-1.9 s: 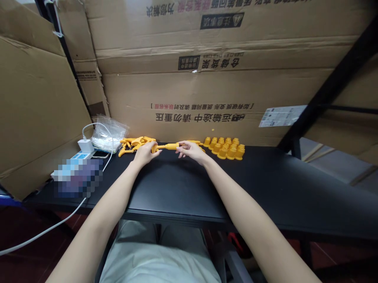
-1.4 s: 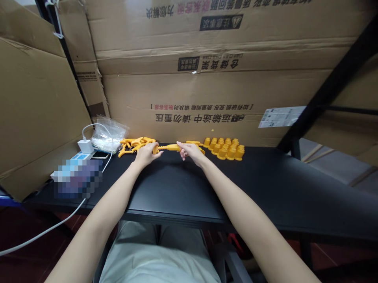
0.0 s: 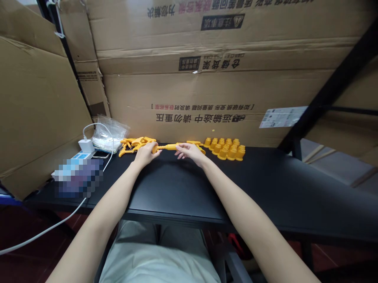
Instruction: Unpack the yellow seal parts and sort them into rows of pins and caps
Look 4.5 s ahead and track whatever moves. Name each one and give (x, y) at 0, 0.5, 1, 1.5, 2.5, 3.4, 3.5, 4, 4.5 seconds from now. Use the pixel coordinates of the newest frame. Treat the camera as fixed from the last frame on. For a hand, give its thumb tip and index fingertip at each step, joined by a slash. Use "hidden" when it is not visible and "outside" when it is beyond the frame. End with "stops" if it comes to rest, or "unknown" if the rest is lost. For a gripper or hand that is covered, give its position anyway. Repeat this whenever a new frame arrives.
yellow bell-shaped cap: (172, 147) (172, 147) (196, 140) (180, 151) stops
yellow T-handled pin: (157, 148) (158, 148) (185, 136) (179, 144) stops
left hand: (160, 151)/(158, 146) (160, 151)/(158, 145) (157, 156)/(158, 150) (157, 157)/(159, 154) (158, 158)/(159, 154) (153, 155)/(154, 150) (153, 155)/(155, 149) (153, 155)/(155, 150) (145, 150)/(148, 144)
right hand: (174, 147)/(174, 148) (174, 145)/(174, 148) (188, 142)/(193, 137) (181, 155)/(178, 149) (182, 152)/(181, 150) (205, 146)/(204, 141) (211, 146)/(212, 142) (213, 149)/(211, 145) (207, 152)/(208, 149)

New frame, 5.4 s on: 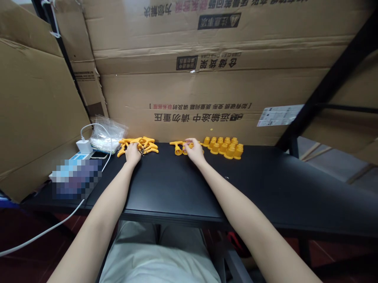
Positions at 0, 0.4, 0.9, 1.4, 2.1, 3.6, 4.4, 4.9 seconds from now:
yellow bell-shaped cap: (189, 145) (175, 156) (170, 155) (169, 151) (175, 149) (172, 149) stops
yellow T-handled pin: (136, 145) (135, 144) (135, 143) (140, 142) (155, 146) stops
left hand: (137, 149)/(140, 145) (136, 143)/(136, 141) (139, 141)/(137, 141) (143, 141)/(141, 141) (157, 151)/(154, 137) (157, 152)/(158, 142) stops
right hand: (185, 145)/(185, 141) (168, 159)/(169, 151) (169, 159)/(168, 154) (167, 154)/(166, 151) (172, 151)/(170, 147) (171, 151)/(167, 145) (173, 138)/(178, 152) (171, 149)/(173, 147)

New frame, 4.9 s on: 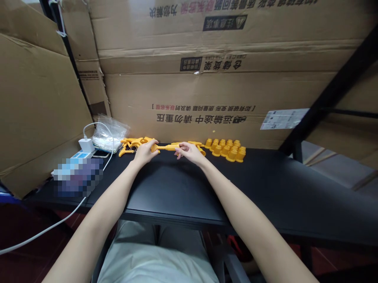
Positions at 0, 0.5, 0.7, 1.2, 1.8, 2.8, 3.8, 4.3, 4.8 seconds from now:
yellow bell-shaped cap: (172, 148) (171, 147) (171, 147) (172, 146) (171, 146) (171, 148) (171, 149) (171, 147) (187, 142)
yellow T-handled pin: (156, 148) (156, 147) (156, 148) (156, 148) (155, 148) (155, 148) (156, 149) (155, 147) (172, 136)
left hand: (157, 151)/(158, 143) (157, 151)/(158, 143) (157, 151)/(158, 144) (159, 151)/(157, 144) (159, 151)/(158, 146) (159, 150)/(157, 147) (160, 152)/(157, 146) (155, 150)/(156, 143) (151, 148)/(152, 137)
right hand: (173, 149)/(175, 148) (172, 141)/(176, 153) (172, 141)/(176, 151) (174, 149)/(174, 143) (174, 150)/(174, 144) (173, 151)/(173, 144) (174, 152)/(173, 145) (173, 151)/(174, 144) (181, 146)/(183, 139)

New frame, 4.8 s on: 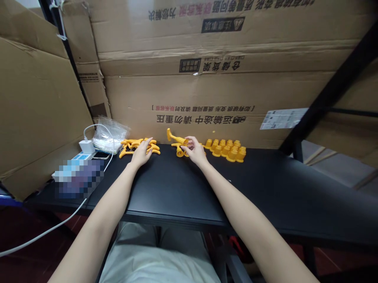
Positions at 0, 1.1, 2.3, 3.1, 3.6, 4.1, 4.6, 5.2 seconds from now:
yellow bell-shaped cap: (187, 143) (173, 152) stops
yellow bell-shaped cap: (217, 152) (217, 152) (180, 160) (175, 152) (174, 153) (173, 151) stops
yellow T-handled pin: hidden hidden (135, 143) (143, 142) (146, 144) (156, 151) stops
left hand: (152, 149)/(153, 138) (145, 152)/(150, 150) (137, 154)/(139, 145) (144, 147)/(148, 141) (146, 148)/(151, 142) (157, 154)/(160, 149) stops
right hand: (181, 147)/(184, 140) (197, 144)/(195, 136) (178, 155)/(179, 154) (177, 155)/(175, 151) (176, 156)/(174, 152) (175, 154)/(171, 149) (176, 154)/(169, 149) (175, 153)/(174, 148)

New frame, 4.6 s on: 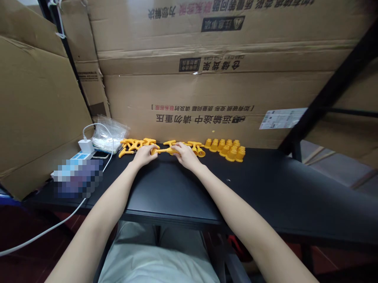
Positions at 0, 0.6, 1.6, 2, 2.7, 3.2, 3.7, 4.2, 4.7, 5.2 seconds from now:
right hand: (175, 154)/(169, 149) (174, 153)/(173, 147) (175, 142)/(176, 150) (177, 139)/(178, 152) (174, 146)/(177, 149) (174, 140)/(176, 148) (174, 139)/(177, 150) (176, 140)/(176, 150) (173, 145)/(173, 149) (173, 145)/(173, 149)

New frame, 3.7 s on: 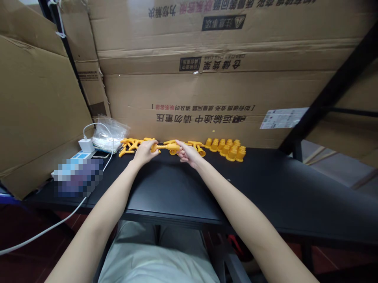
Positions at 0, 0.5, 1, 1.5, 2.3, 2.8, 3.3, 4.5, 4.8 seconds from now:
yellow bell-shaped cap: (173, 147) (173, 146) (171, 147) (171, 147) (183, 144) (165, 149) stops
yellow T-handled pin: (156, 147) (155, 147) (156, 147) (155, 147) (172, 136) (164, 140) stops
yellow bell-shaped cap: hidden hidden hidden hidden (224, 151) (224, 151) (224, 151) (212, 151) (210, 151)
yellow T-handled pin: hidden hidden hidden hidden hidden hidden hidden (142, 129) (147, 136)
left hand: (157, 149)/(158, 144) (158, 150)/(158, 145) (158, 149)/(157, 145) (159, 149)/(157, 146) (154, 150)/(155, 145) (151, 156)/(152, 151) (151, 155)/(153, 151) (143, 142)/(149, 135) (147, 143)/(150, 139)
right hand: (174, 139)/(177, 149) (176, 139)/(176, 149) (173, 145)/(174, 149) (173, 145)/(174, 149) (177, 146)/(182, 141) (165, 149)/(162, 147) (168, 152)/(164, 144) (216, 154)/(220, 147) (206, 155)/(212, 150)

